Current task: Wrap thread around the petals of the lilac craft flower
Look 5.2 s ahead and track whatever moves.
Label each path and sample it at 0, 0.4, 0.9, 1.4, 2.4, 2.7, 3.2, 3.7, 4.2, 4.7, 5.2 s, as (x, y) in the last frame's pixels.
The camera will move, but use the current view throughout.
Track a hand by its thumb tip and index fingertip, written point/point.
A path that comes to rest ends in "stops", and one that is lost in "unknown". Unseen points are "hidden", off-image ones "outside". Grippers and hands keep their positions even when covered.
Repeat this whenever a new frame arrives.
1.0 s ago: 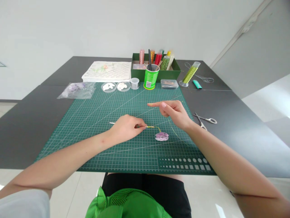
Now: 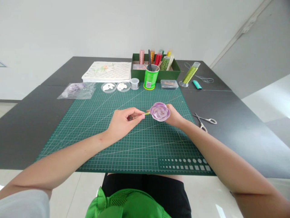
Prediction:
lilac craft flower on a stem: (159, 112) (143, 89) (144, 92) (153, 105) (157, 106) (156, 104) (153, 104) (154, 105) (153, 103) (147, 92) (148, 95)
thin green thread: (147, 112) (143, 111) (156, 104) hidden hidden hidden hidden hidden hidden (148, 111) (144, 116)
left hand: (145, 116)/(145, 116) (139, 107)/(139, 103) (142, 111)/(143, 108) (147, 118)/(149, 115) (146, 117)/(146, 118) (144, 119)/(145, 119) (148, 122)/(145, 115) (145, 119)/(146, 118) (147, 118)/(147, 117) (145, 113)/(147, 114) (142, 111)/(142, 109)
right hand: (149, 111)/(156, 119) (147, 115)/(145, 120) (165, 97)/(168, 98) (141, 119)/(138, 116) (148, 112)/(153, 121) (148, 113)/(153, 121) (149, 112)/(161, 123) (148, 112)/(152, 122) (149, 111)/(150, 118) (148, 111)/(145, 113) (149, 126)/(145, 129)

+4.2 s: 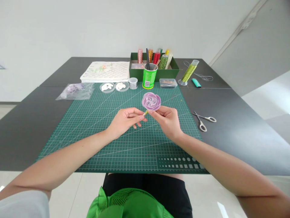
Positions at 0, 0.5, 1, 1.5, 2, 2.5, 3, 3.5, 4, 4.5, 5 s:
lilac craft flower on a stem: (151, 102) (145, 91) (147, 94) (161, 124) (167, 135) (165, 121) (146, 94) (147, 97) (144, 93) (156, 117) (164, 134)
thin green thread: hidden (146, 110) (142, 116) (150, 116) (150, 116) (151, 112) (143, 109) (138, 115) (141, 113) (145, 114) (149, 117)
left hand: (146, 117)/(145, 116) (143, 112)/(145, 113) (140, 110)/(141, 109) (143, 127)/(146, 132) (146, 134)/(147, 141) (145, 125)/(150, 125) (135, 106)/(137, 105) (134, 107)/(137, 102) (132, 103)/(134, 99) (137, 118)/(144, 116) (143, 129)/(150, 129)
right hand: (147, 110)/(149, 117) (147, 110)/(144, 113) (147, 126)/(143, 129) (158, 107)/(152, 108) (154, 104)/(150, 104) (154, 105)/(151, 106) (149, 115)/(146, 116) (144, 126)/(139, 127) (146, 124)/(146, 127) (160, 106)/(145, 115) (165, 97)/(148, 109)

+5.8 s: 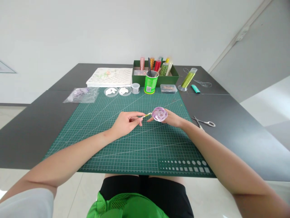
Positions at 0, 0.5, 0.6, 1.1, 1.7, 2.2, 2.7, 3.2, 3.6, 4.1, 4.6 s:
lilac craft flower on a stem: (159, 114) (153, 103) (153, 102) (151, 100) (159, 127) (166, 139) (168, 137) (148, 96) (142, 91) (154, 113) (163, 136)
thin green thread: (147, 119) (145, 117) (145, 117) (143, 115) (147, 121) (152, 116) (151, 118) (146, 112) (142, 116) (143, 122) (151, 117)
left hand: (143, 118)/(147, 117) (142, 117)/(147, 113) (142, 116)/(146, 113) (141, 114)/(144, 110) (142, 124)/(145, 128) (145, 131)/(150, 132) (147, 131)/(152, 131) (139, 111)/(141, 107) (135, 107)/(136, 103) (137, 117)/(142, 116) (144, 128)/(148, 128)
right hand: (151, 115)/(153, 124) (160, 103)/(157, 100) (153, 109)/(147, 108) (148, 120)/(144, 120) (155, 122)/(147, 123) (158, 105)/(151, 105) (154, 110)/(149, 111) (152, 117)/(150, 121) (150, 127)/(148, 129) (150, 129)/(145, 130) (156, 109)/(151, 109)

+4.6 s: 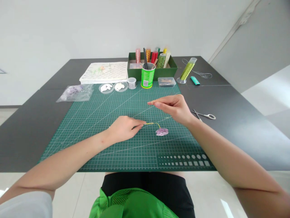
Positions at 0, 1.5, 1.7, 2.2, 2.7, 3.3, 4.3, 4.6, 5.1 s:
lilac craft flower on a stem: (162, 131) (150, 98) (151, 98) (146, 93) (150, 99) (157, 117) (169, 141) (155, 106) (139, 87)
thin green thread: (148, 113) (153, 107) (153, 107) (141, 110) (142, 114) (146, 114) (148, 118) (145, 116) (140, 112)
left hand: (142, 125)/(147, 124) (138, 112)/(142, 108) (139, 113)/(144, 109) (138, 110)/(141, 105) (139, 112)/(139, 110) (140, 119)/(142, 121) (146, 132)/(150, 133) (140, 113)/(141, 115) (130, 103)/(132, 100)
right hand: (153, 104)/(148, 104) (155, 98)/(157, 99) (154, 100)/(154, 94) (145, 114)/(138, 113) (147, 117)/(142, 121) (154, 111)/(148, 115) (148, 107)/(143, 108) (148, 110)/(145, 112) (147, 123)/(146, 124)

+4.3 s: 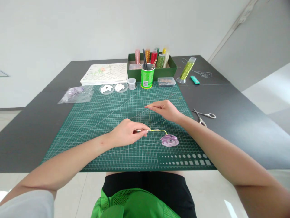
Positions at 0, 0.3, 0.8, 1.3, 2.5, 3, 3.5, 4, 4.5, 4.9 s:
lilac craft flower on a stem: (169, 140) (154, 106) (139, 88) (147, 99) (168, 134) (163, 118) (156, 105) (153, 102) (151, 100) (145, 94)
thin green thread: (149, 118) (145, 116) (140, 112) (142, 117) (150, 119) (148, 116) (146, 115) (144, 113) (142, 112) (141, 112)
left hand: (146, 132)/(151, 133) (140, 114)/(141, 115) (131, 103)/(132, 100) (134, 109)/(135, 108) (146, 133)/(149, 136) (146, 122)/(148, 116) (142, 115)/(145, 115) (142, 114)/(145, 114) (140, 112)/(143, 111) (138, 110)/(140, 107)
right hand: (148, 108)/(144, 109) (148, 110)/(145, 112) (147, 123)/(146, 124) (150, 127)/(147, 130) (156, 99)/(149, 110) (150, 107)/(152, 118) (155, 96)/(159, 108) (146, 110)/(140, 108) (142, 117)/(136, 117) (144, 120)/(146, 124)

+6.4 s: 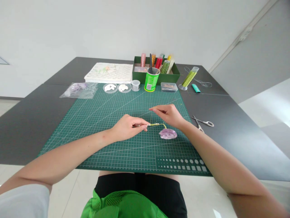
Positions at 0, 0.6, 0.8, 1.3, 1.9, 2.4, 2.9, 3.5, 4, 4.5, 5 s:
lilac craft flower on a stem: (168, 134) (145, 91) (139, 86) (133, 82) (140, 89) (150, 93) (154, 93) (153, 95) (163, 109) (167, 134) (168, 132)
thin green thread: (150, 117) (144, 110) (145, 105) (155, 95) (163, 102) (164, 103) (167, 106) (146, 110) (152, 114) (156, 118) (154, 120)
left hand: (146, 126)/(151, 127) (137, 107)/(139, 103) (134, 104)/(136, 100) (131, 100)/(132, 96) (132, 103)/(135, 99) (138, 104)/(141, 101) (143, 108)/(146, 104) (141, 108)/(144, 105) (146, 118)/(148, 117) (148, 126)/(150, 130) (147, 127)/(151, 131)
right hand: (153, 110)/(149, 112) (151, 115)/(148, 117) (156, 110)/(153, 112) (187, 85)/(178, 95) (195, 92)/(201, 84) (157, 103)/(154, 96) (148, 110)/(144, 104) (151, 117)/(146, 117) (158, 115)/(153, 117) (158, 110)/(155, 112) (156, 113)/(154, 115)

